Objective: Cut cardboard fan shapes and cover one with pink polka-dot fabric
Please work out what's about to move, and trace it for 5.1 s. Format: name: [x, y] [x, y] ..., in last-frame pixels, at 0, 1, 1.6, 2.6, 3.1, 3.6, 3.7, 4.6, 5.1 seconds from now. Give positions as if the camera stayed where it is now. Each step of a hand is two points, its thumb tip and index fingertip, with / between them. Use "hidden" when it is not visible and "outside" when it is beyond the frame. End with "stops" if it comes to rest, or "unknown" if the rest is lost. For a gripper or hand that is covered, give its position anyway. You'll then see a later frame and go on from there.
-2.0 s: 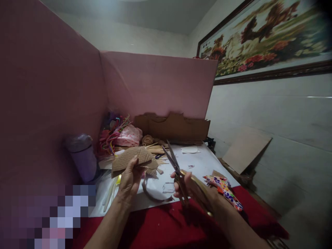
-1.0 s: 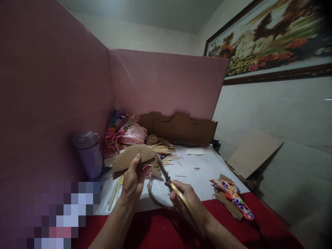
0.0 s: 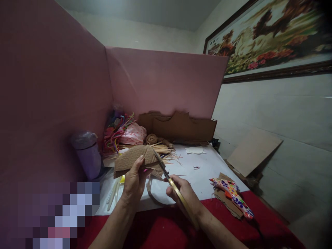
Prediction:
fan-shaped cardboard piece: [137, 158] [141, 157] [142, 157] [145, 159] [147, 160] [148, 162] [149, 163] [153, 167] [155, 169]
gold-handled scissors: [170, 181] [173, 179] [173, 180] [175, 180] [179, 179] [178, 177] [179, 178] [185, 181] [185, 183]
left hand: [143, 158]/[142, 157] [148, 160]/[147, 159] [150, 161]/[148, 160] [153, 162]/[152, 162] [153, 163]/[153, 162] [155, 166]/[155, 166] [155, 166]/[156, 165] [158, 172]/[156, 175] [158, 174]/[159, 175]
right hand: [163, 189]/[165, 186] [173, 184]/[168, 191] [167, 191]/[168, 185] [169, 189]/[168, 186] [184, 184]/[177, 195] [181, 187]/[179, 189] [180, 186]/[181, 190] [185, 192]/[184, 193] [179, 197]/[184, 196]

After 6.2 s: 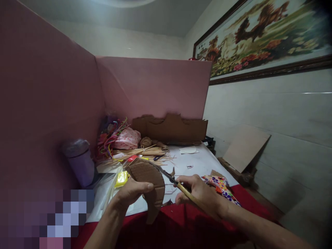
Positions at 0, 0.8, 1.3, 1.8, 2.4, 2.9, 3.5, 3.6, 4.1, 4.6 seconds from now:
fan-shaped cardboard piece: [149, 178] [153, 185] hidden hidden [158, 196] [159, 198] [159, 200] [159, 201] stops
left hand: [151, 185]/[153, 188] [156, 194]/[160, 198] unknown
right hand: [172, 199]/[180, 196] [172, 199]/[179, 193] [180, 207]/[181, 189] [181, 209]/[188, 195] [180, 209]/[180, 188] [181, 206]/[184, 191] [179, 206]/[174, 184] [178, 206]/[174, 185] [177, 207]/[183, 191] [176, 208]/[174, 188]

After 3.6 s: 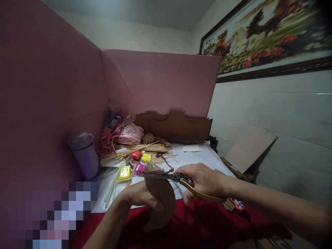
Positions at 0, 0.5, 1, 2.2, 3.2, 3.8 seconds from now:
fan-shaped cardboard piece: [163, 196] [163, 197] [164, 198] [160, 182] [148, 166] [159, 164]
gold-handled scissors: [182, 180] [182, 182] [179, 182] [179, 162] [173, 163] [182, 153]
left hand: [164, 211]/[171, 209] [165, 213]/[172, 210] [163, 214]/[167, 211] [162, 194]/[166, 190] [150, 164]/[153, 160] [161, 177]/[164, 165]
right hand: [182, 202]/[177, 182] [180, 203]/[186, 188] [179, 204]/[177, 185] [171, 170]/[170, 160] [162, 170]/[162, 160] [176, 164]/[173, 152]

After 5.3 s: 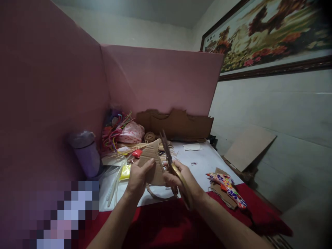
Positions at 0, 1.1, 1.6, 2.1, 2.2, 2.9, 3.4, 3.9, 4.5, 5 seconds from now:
fan-shaped cardboard piece: [152, 163] [156, 163] [144, 159] [143, 158] [143, 158] [144, 159] [144, 159] [145, 160] stops
gold-handled scissors: [173, 167] [174, 164] [191, 186] [180, 184] [180, 184] [178, 183] [177, 182] [177, 183] [177, 185] [175, 182]
left hand: [154, 160]/[154, 157] [163, 167]/[163, 161] [146, 158]/[143, 151] [146, 156]/[143, 150] [145, 156]/[143, 150] [148, 157]/[144, 152] [148, 157]/[145, 151] [148, 158]/[145, 151] [149, 158]/[145, 150] [151, 160]/[149, 151]
right hand: [162, 173]/[166, 165] [166, 179]/[168, 163] [187, 194]/[186, 190] [175, 200]/[177, 193] [175, 200]/[177, 193] [175, 194]/[175, 188] [171, 195]/[176, 190] [170, 195]/[176, 193] [171, 196]/[179, 195] [171, 194]/[171, 187]

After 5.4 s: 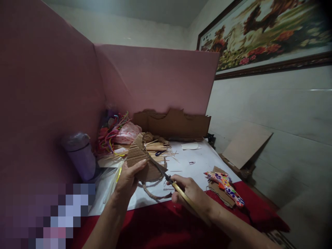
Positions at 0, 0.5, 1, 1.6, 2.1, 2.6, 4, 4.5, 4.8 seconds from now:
fan-shaped cardboard piece: [143, 162] [143, 162] [144, 164] [147, 165] [149, 165] [147, 165] [149, 169] [150, 170] [151, 174]
gold-handled scissors: [173, 183] [171, 184] [169, 181] [169, 177] [168, 177] [168, 176] [166, 173] [165, 170] [167, 167]
left hand: [147, 161]/[144, 153] [147, 162]/[144, 151] [149, 162]/[147, 152] [151, 164]/[149, 153] [153, 163]/[151, 156] [152, 163]/[152, 156] [154, 168]/[155, 158] [155, 169]/[156, 158] [157, 173]/[158, 163]
right hand: [168, 194]/[170, 191] [165, 197]/[169, 193] [162, 191]/[165, 187] [164, 186]/[166, 187] [165, 182]/[170, 188] [166, 176]/[167, 191] [165, 168]/[162, 181] [162, 168]/[163, 177] [165, 161]/[163, 172]

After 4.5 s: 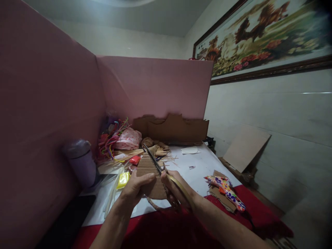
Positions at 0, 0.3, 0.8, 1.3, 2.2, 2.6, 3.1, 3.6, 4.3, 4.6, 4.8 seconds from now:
fan-shaped cardboard piece: [150, 176] [151, 179] [149, 170] [141, 167] [159, 182] [155, 170] [146, 168] [145, 169] [144, 169] [121, 165] [121, 164]
gold-handled scissors: [165, 175] [167, 172] [176, 158] [167, 162] [173, 160] [175, 158] [173, 162] [172, 163] [170, 165] [157, 174] [154, 178]
left hand: [155, 174]/[156, 163] [157, 178]/[158, 168] [156, 175]/[151, 171] [141, 164]/[141, 160] [164, 186]/[164, 181] [153, 167]/[151, 167] [156, 167]/[160, 173] [156, 166]/[159, 181] [152, 166]/[153, 180] [131, 160]/[129, 166] [129, 160]/[128, 165]
right hand: [162, 173]/[163, 182] [164, 166]/[163, 177] [170, 156]/[169, 156] [160, 165]/[158, 162] [165, 171]/[165, 157] [168, 165]/[170, 156] [163, 167]/[168, 159] unknown

